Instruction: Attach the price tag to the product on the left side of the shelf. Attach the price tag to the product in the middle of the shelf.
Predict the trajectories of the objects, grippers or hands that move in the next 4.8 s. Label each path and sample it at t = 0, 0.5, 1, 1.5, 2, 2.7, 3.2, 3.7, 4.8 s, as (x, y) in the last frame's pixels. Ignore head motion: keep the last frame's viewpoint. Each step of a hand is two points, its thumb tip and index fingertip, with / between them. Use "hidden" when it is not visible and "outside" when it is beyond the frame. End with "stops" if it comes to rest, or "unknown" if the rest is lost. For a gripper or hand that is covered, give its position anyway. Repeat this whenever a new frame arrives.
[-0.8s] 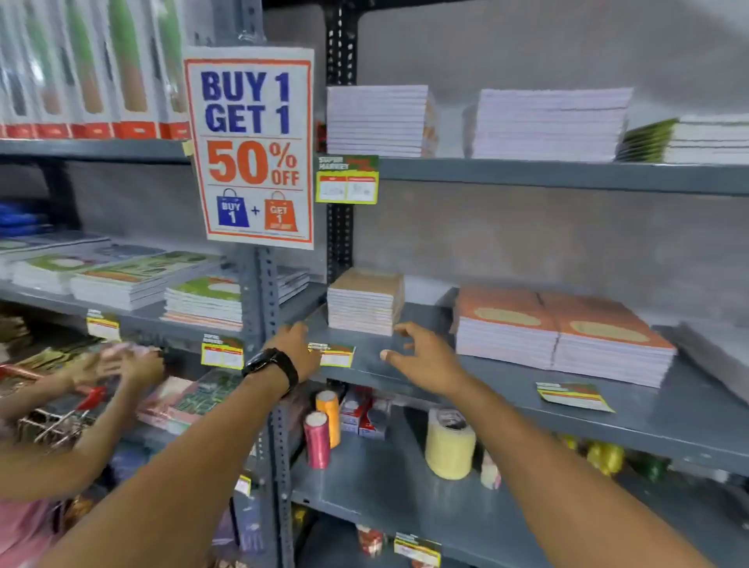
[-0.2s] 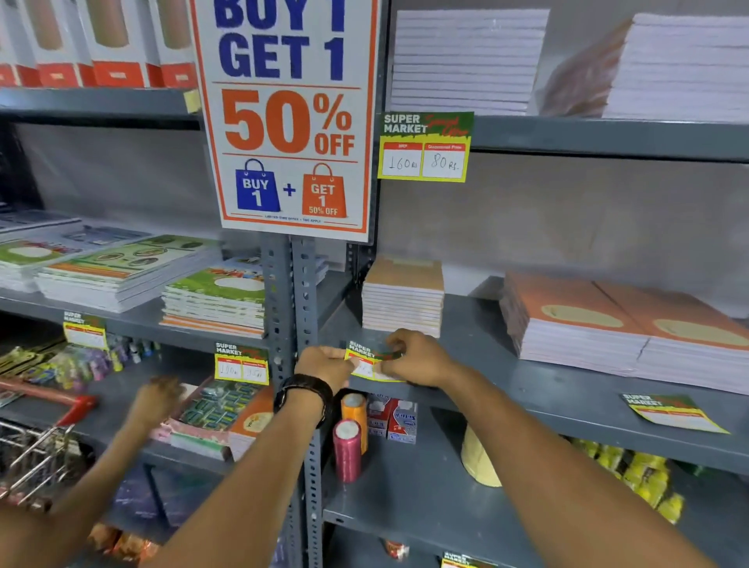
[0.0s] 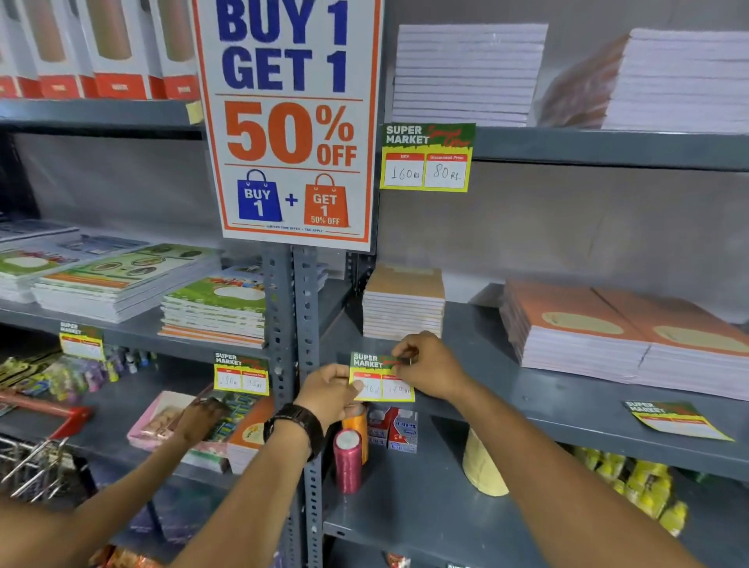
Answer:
yellow and green price tag: (383, 378) (383, 404) (380, 407) (379, 405) (384, 405) (408, 411) stops
yellow and green price tag: (676, 420) (676, 420) (676, 420) (676, 420) (676, 420) (684, 419) (703, 426) (710, 478) (689, 468)
left hand: (360, 384)/(360, 378) (372, 395)/(362, 407) (372, 399)/(364, 413) (374, 393)/(349, 416) (376, 395)/(356, 414) (664, 409)/(626, 383) (695, 417)/(692, 408) (696, 465)/(693, 457) (679, 455)/(662, 440)
right hand: (396, 371)/(393, 356) (402, 388)/(392, 384) (399, 391)/(394, 393) (384, 398)/(397, 389) (387, 393)/(402, 385) (701, 408)/(692, 390) (715, 418)/(723, 417) (739, 477)/(732, 469) (723, 470)/(726, 463)

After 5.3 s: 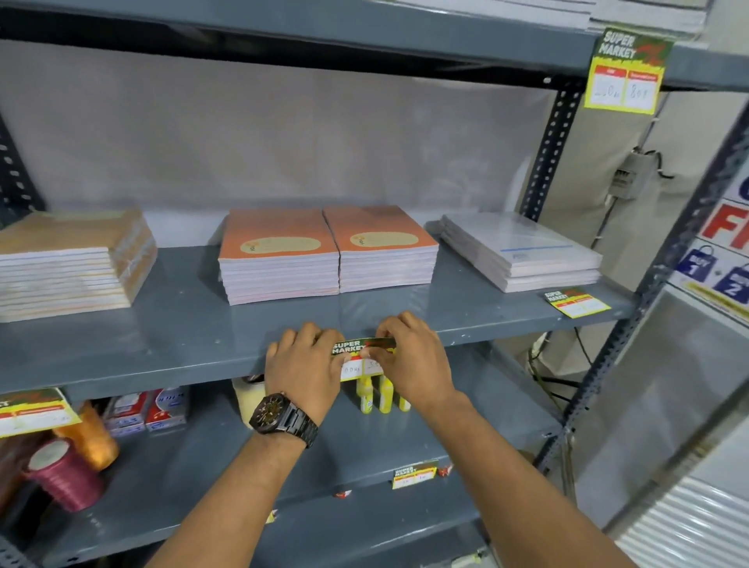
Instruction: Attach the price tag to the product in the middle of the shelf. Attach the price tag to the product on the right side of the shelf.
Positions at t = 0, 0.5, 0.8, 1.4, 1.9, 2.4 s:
yellow and green price tag: (576, 302) (576, 302) (572, 303) (581, 303) (578, 329) (579, 329)
left hand: (343, 357)/(339, 343) (490, 335)/(481, 319) (563, 297)/(537, 291) (577, 292)/(578, 284) (576, 319)/(572, 317) (575, 314)/(568, 312)
right hand: (367, 351)/(378, 342) (549, 312)/(547, 310) (594, 296)/(594, 292) (589, 295)/(583, 285) (589, 323)/(585, 313) (588, 320)/(598, 309)

